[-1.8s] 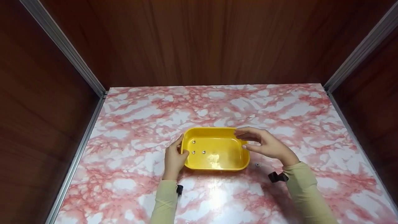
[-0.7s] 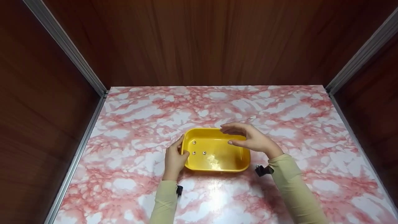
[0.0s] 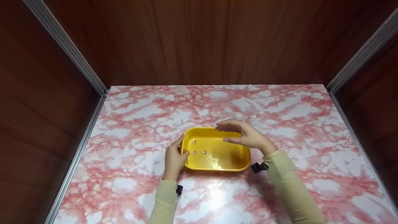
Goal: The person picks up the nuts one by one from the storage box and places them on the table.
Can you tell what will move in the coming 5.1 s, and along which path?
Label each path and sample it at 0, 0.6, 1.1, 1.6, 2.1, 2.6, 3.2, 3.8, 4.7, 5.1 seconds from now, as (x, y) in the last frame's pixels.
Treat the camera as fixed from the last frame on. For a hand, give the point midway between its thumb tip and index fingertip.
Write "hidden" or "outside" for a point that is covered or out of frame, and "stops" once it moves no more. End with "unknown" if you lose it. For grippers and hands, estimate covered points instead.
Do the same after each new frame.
right hand: (224, 130) (223, 130) (221, 128) (219, 128) (217, 129) (215, 129) (213, 131) (211, 134) (207, 142) (207, 144)

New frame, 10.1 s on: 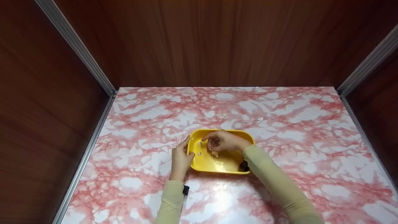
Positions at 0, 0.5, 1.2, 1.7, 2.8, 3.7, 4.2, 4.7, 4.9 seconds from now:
small silver hex nut: (210, 149) (211, 147) (213, 144) (215, 140) (221, 139) (227, 138) (229, 139) (232, 139) (234, 140)
right hand: (210, 145) (211, 142) (213, 139) (215, 135) (218, 133) (226, 133) (228, 133) (231, 133) (233, 134)

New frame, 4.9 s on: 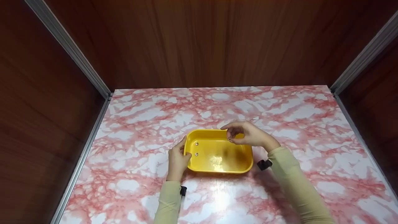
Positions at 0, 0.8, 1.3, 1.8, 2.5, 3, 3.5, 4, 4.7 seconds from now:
small silver hex nut: (230, 140) (234, 142) (238, 143) (240, 144) (246, 147) (250, 149) (254, 151) (259, 155) (264, 158)
right hand: (229, 134) (234, 136) (237, 137) (239, 138) (246, 141) (250, 142) (254, 145) (260, 148) (263, 151)

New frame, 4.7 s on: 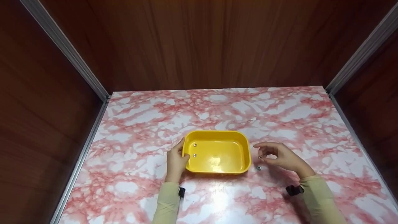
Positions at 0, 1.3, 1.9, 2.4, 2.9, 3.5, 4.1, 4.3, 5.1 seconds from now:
small silver hex nut: (261, 158) (268, 166) (268, 168) (268, 168) (268, 168) (266, 168) stops
right hand: (261, 151) (269, 160) (269, 163) stops

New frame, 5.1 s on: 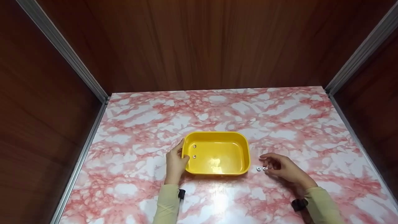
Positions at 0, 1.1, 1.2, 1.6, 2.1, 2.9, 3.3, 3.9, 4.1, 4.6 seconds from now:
right hand: (266, 162) (271, 162) (271, 161) (272, 161) (270, 159) (266, 154) (265, 153) (261, 151) (260, 150) (258, 150)

